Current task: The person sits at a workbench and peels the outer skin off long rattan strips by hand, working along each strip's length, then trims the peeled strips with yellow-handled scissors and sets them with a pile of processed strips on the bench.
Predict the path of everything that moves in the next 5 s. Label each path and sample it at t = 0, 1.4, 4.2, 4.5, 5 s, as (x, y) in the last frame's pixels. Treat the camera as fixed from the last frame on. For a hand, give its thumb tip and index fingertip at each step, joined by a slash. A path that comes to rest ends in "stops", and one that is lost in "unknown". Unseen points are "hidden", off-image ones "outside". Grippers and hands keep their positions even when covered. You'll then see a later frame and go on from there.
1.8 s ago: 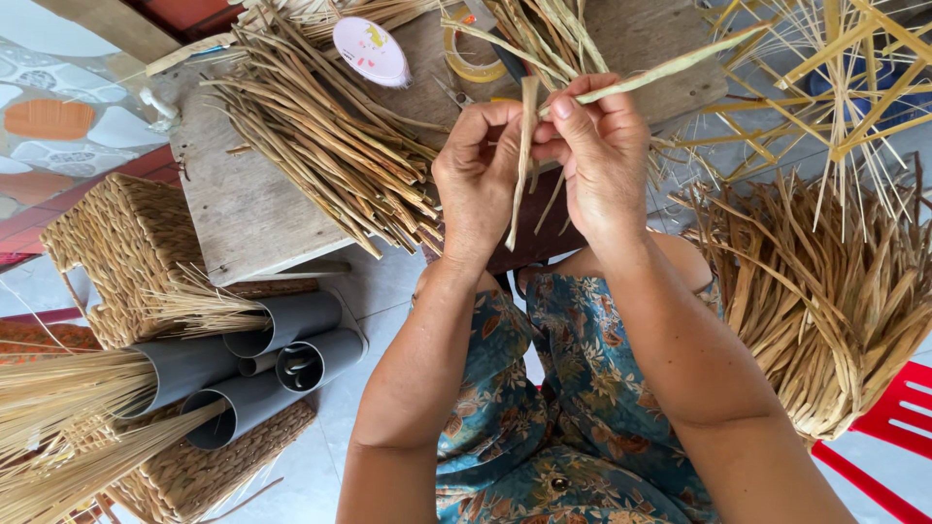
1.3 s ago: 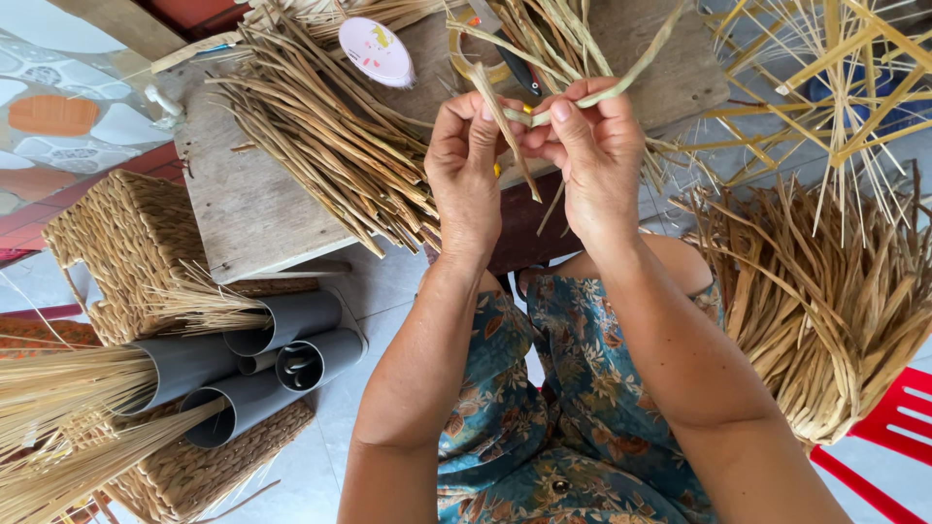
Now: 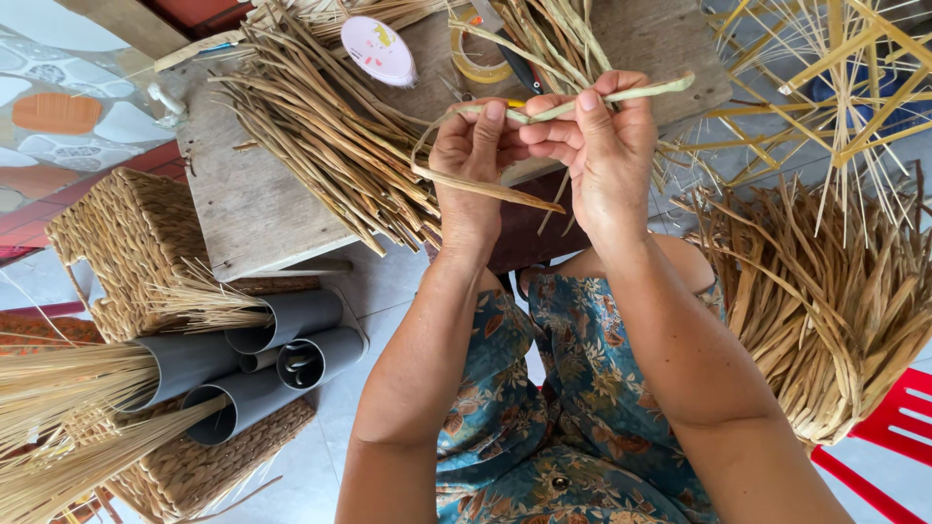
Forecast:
dried rattan strip: (526, 118) (451, 119) hidden hidden hidden
dried rattan strip: hidden hidden hidden (407, 93) (596, 131)
left hand: (488, 109)/(503, 111) (436, 90)/(457, 95) (378, 161)/(381, 154) (401, 107)/(395, 94) (590, 150)/(579, 134)
right hand: (597, 90)/(599, 88) (521, 162)/(514, 158) outside (742, 145)/(706, 111) (611, 122)/(625, 104)

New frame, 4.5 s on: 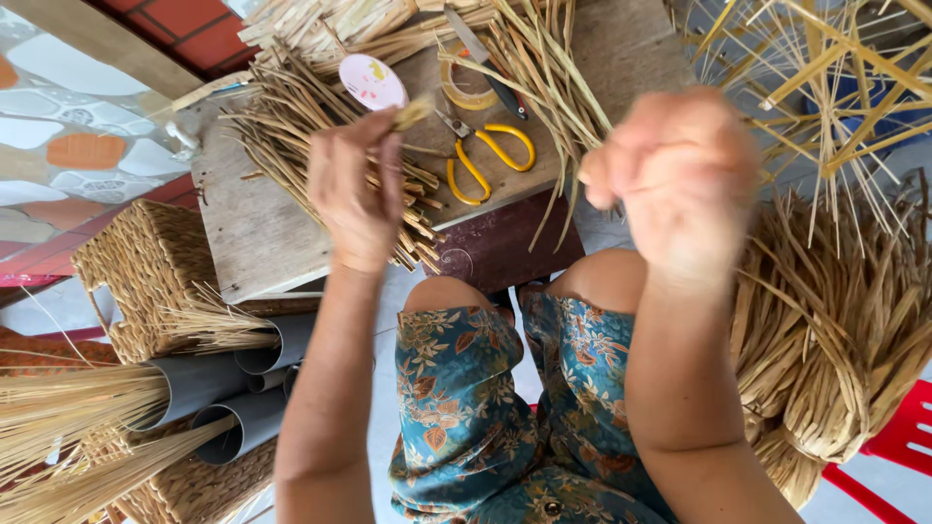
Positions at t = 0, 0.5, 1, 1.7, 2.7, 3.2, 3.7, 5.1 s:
dried rattan strip: (396, 124) (570, 152) (534, 170) (535, 186) (528, 172) (521, 173) (504, 157) (509, 153)
left hand: (391, 137)/(384, 125) (566, 170)/(553, 156) (535, 186)/(516, 182) (536, 191)/(515, 195) (531, 176)/(509, 178) (500, 174)/(488, 174) (475, 154)/(479, 148) (497, 146)/(497, 123)
right hand: (692, 162)/(659, 132) (585, 143)/(596, 127) (548, 171)/(556, 156) (545, 180)/(554, 177) (544, 167)/(538, 153) (558, 140)/(551, 130) (576, 137)/(557, 133) (507, 168)/(529, 138)

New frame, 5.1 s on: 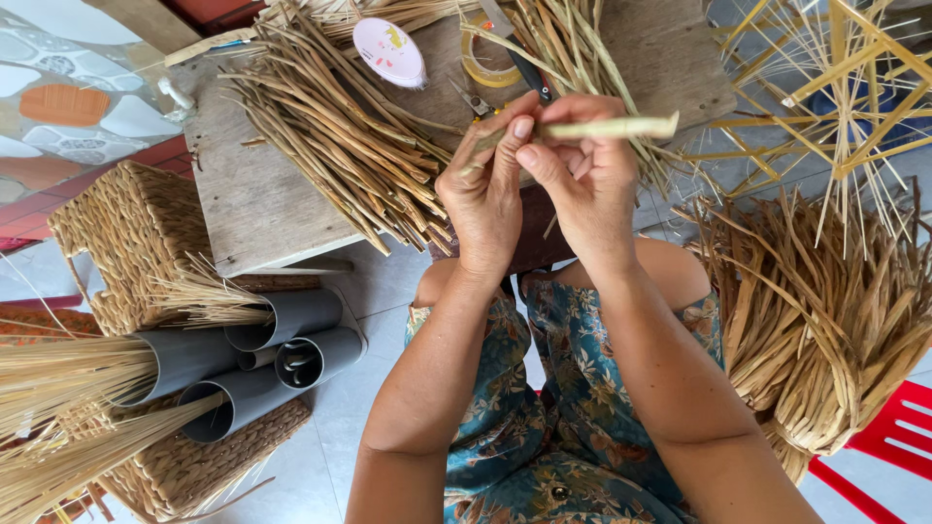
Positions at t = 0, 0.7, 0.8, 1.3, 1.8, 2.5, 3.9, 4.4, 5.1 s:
dried rattan strip: (536, 132) (526, 127) (537, 131) (547, 129) (538, 138) (536, 137) (540, 136) (543, 140) (562, 143)
left hand: (524, 124)/(524, 100) (500, 120)/(512, 108) (513, 121)/(520, 109) (532, 129)/(534, 121) (506, 118)/(517, 120) (494, 119)/(511, 123) (498, 121)/(512, 123) (511, 122)/(517, 122) (507, 117)/(509, 106)
right hand: (535, 147)/(560, 118) (589, 119)/(585, 110) (543, 131)/(557, 120) (603, 104)/(609, 101) (569, 117)/(565, 115) (559, 117)/(567, 113) (571, 118)/(576, 109) (554, 124)/(568, 122) (586, 133)/(578, 115)

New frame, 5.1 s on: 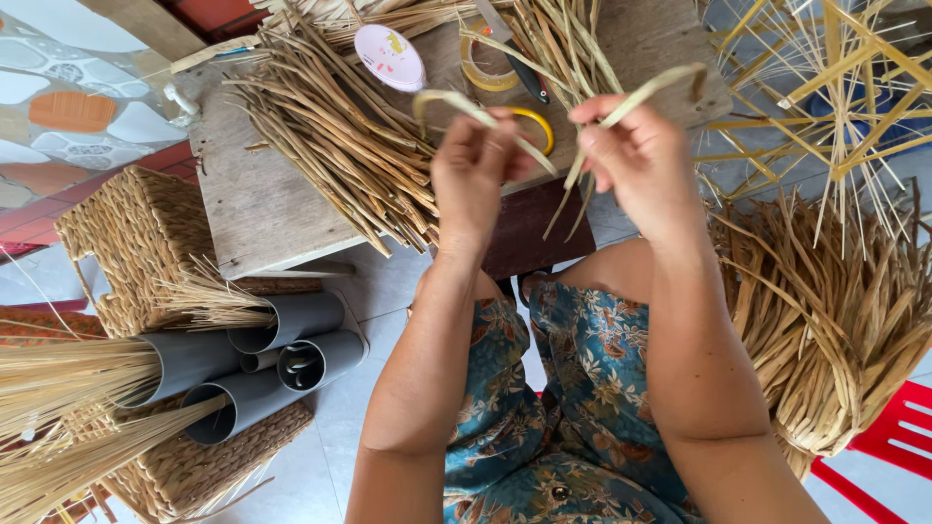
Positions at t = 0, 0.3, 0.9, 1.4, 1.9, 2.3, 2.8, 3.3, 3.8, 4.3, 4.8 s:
dried rattan strip: (561, 146) (561, 134) (572, 83) hidden hidden hidden hidden hidden hidden hidden hidden
dried rattan strip: hidden hidden hidden hidden hidden (629, 124) (581, 149) (564, 161) (569, 163) (560, 166) (566, 177)
left hand: (506, 120)/(508, 109) (566, 203)/(568, 134) (568, 69)/(530, 27) (435, 86)/(441, 83) (405, 100)/(405, 104) (609, 142)/(608, 120) (576, 165)/(561, 154) (562, 173)/(542, 172) (566, 177)/(549, 167) (560, 171)/(543, 167) (559, 178)/(546, 176)
right hand: (584, 135)/(576, 118) (564, 176)/(566, 174) (597, 140)/(587, 147) (631, 126)/(639, 105) (586, 131)/(585, 113) (662, 120)/(657, 95) (592, 153)/(603, 141) (572, 159)/(583, 154) (586, 157)/(588, 158) (578, 165)/(584, 155) (584, 146)/(580, 143)

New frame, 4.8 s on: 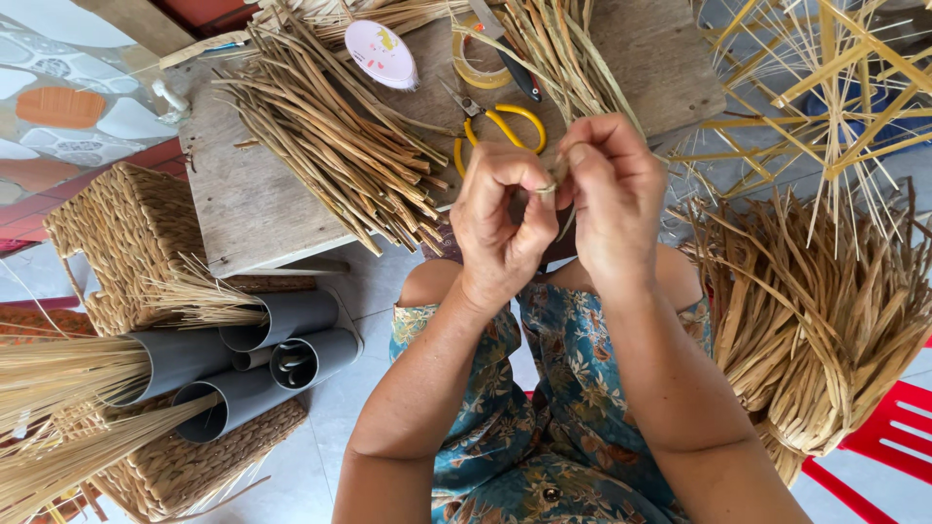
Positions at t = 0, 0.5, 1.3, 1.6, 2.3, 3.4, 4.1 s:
dried rattan strip: (556, 176) (537, 145) (559, 143) (547, 142) (546, 132) (552, 140) (545, 142)
left hand: (549, 178)/(536, 175) (503, 139)/(512, 129) (552, 147)/(539, 138) (508, 138)/(521, 134) (511, 129)/(519, 117) (521, 136)/(521, 125) (516, 135)/(512, 125)
right hand: (575, 145)/(571, 142) (609, 132)/(594, 121) (587, 130)/(587, 133) (594, 134)/(592, 118) (608, 113)/(601, 106) (576, 127)/(580, 117) (577, 129)/(584, 118)

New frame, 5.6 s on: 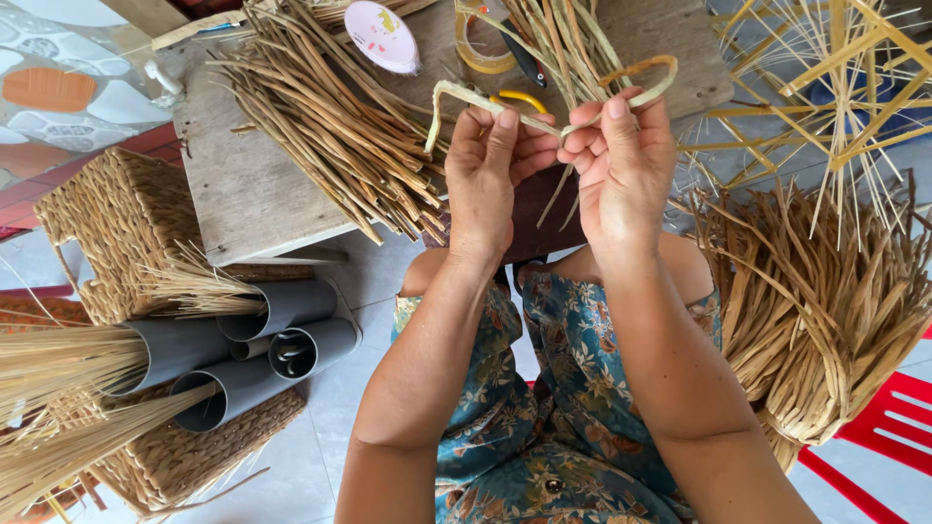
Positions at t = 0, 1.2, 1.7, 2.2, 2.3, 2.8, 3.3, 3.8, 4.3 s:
dried rattan strip: (562, 134) (565, 50) hidden hidden hidden hidden hidden hidden hidden
dried rattan strip: hidden hidden hidden (439, 73) (506, 39) (601, 120) (570, 130) (569, 138) (566, 168)
left hand: (504, 113)/(513, 121) (558, 32)/outside (403, 76)/(410, 71) (431, 66)/(438, 50) (462, 95)/(482, 43) (583, 140)/(577, 118) (569, 147)/(548, 135) (564, 148)/(549, 136) (564, 160)/(546, 161)
right hand: (622, 103)/(616, 99) (600, 101)/(591, 100) (613, 104)/(621, 82) (586, 83)/(587, 61) (611, 67)/(607, 45) (621, 121)/(640, 97) (588, 131)/(598, 124) (580, 135)/(593, 124) (583, 147)/(585, 147)

